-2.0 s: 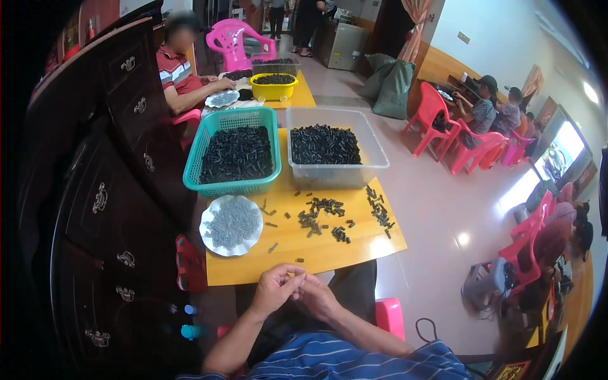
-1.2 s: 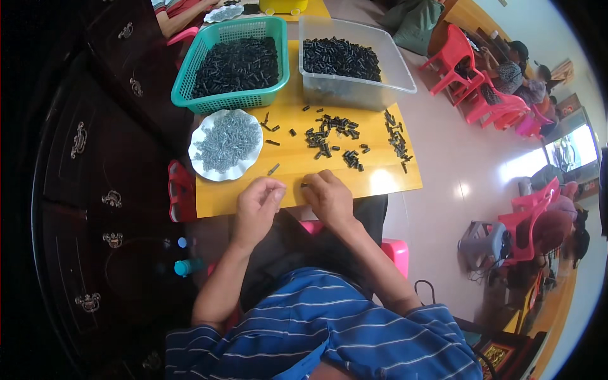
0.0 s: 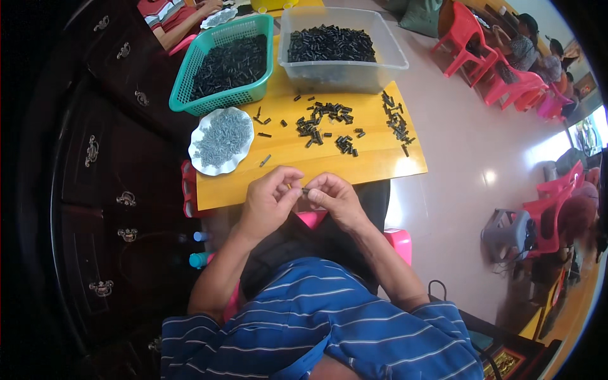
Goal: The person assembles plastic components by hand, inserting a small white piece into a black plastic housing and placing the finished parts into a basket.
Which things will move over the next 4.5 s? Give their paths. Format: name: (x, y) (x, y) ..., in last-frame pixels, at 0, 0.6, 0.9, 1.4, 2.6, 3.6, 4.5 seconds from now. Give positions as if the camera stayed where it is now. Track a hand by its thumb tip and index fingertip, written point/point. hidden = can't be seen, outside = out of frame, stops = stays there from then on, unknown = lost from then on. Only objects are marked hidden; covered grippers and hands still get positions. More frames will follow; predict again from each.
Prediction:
black plastic housing: (305, 191) (326, 175) (326, 174) (322, 177) (318, 178) stops
small black plastic insert: hidden hidden hidden (307, 140) hidden (311, 177) (313, 181)
left hand: (298, 190)/(299, 177) (311, 157)/(310, 151) (308, 144)/(308, 140) (306, 141)/(307, 134) (298, 148)/(300, 140) (305, 176)/(306, 171) (308, 177)/(311, 174)
right hand: (311, 190)/(308, 185) (334, 173)/(330, 172) (334, 173)/(330, 172) (330, 174)/(325, 174) (324, 178)/(320, 176) (324, 178)/(321, 176) (320, 182)/(322, 181)

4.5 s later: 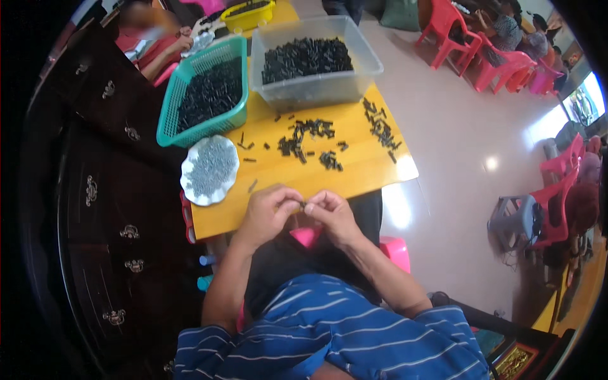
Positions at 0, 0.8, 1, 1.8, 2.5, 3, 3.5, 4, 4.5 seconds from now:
black plastic housing: (303, 204) (306, 202) (306, 202) (299, 190) (292, 177) (295, 173) (294, 189) (293, 199) hidden
small black plastic insert: (300, 203) hidden hidden hidden (290, 173) (294, 167) hidden hidden hidden
left hand: (294, 201)/(297, 197) (301, 204)/(305, 198) (306, 208)/(307, 185) (304, 208)/(306, 198) (298, 183)/(293, 171) (307, 177)/(299, 159) (319, 196)/(314, 175) (300, 204)/(300, 192) (296, 210)/(298, 205)
right hand: (308, 204)/(310, 201) (308, 205)/(302, 203) (313, 203)/(306, 201) (313, 201)/(301, 203) (324, 188)/(302, 198) (325, 187)/(303, 198) (327, 189)/(306, 197) (308, 192)/(294, 199) (307, 207)/(293, 214)

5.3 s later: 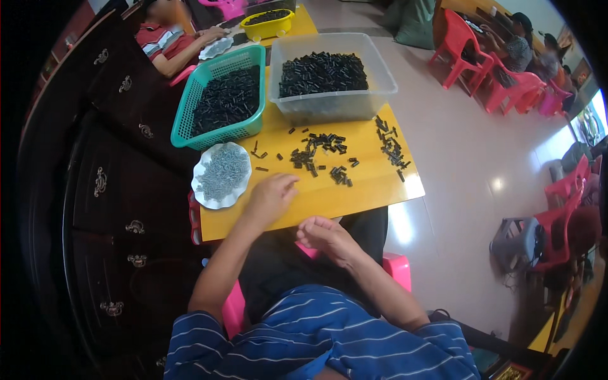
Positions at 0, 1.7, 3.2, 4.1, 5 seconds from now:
left hand: (293, 188)/(295, 175) (315, 173)/(315, 165) (314, 202)/(316, 204) (309, 202)/(310, 203) (307, 202)/(309, 198)
right hand: (309, 222)/(302, 226) (321, 213)/(320, 215) (325, 211)/(322, 209) (320, 214)/(313, 207) (329, 210)/(322, 209)

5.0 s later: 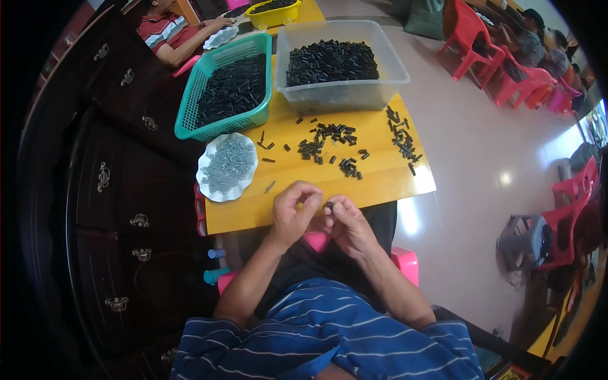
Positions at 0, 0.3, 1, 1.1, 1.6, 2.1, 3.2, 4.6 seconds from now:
black plastic housing: (330, 205) (331, 204) (331, 207) (330, 207) (332, 205) (332, 205) (319, 215) (324, 213)
small black plastic insert: hidden hidden hidden hidden (307, 134) (302, 173) (315, 214) hidden
left hand: (315, 193)/(317, 189) (291, 166)/(291, 157) (295, 142)/(296, 137) (298, 137)/(297, 133) (304, 137)/(304, 133) (294, 171)/(297, 167) (311, 210)/(312, 205) (317, 209)/(320, 205)
right hand: (338, 201)/(331, 200) (339, 200)/(330, 202) (338, 200)/(331, 202) (338, 200)/(331, 202) (341, 199)/(333, 202) (339, 200)/(331, 202) (324, 212)/(321, 211) (332, 210)/(327, 216)

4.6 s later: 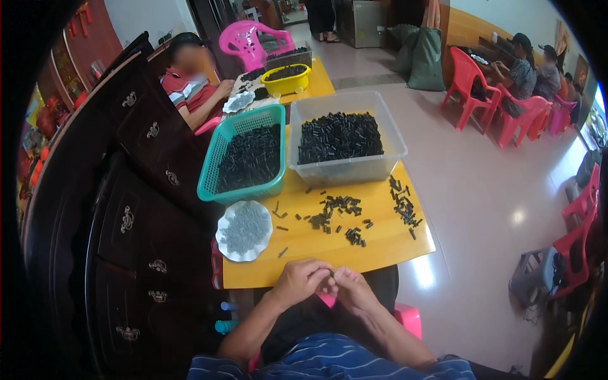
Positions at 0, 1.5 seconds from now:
right hand: (339, 270)/(334, 275) (336, 264)/(325, 266)

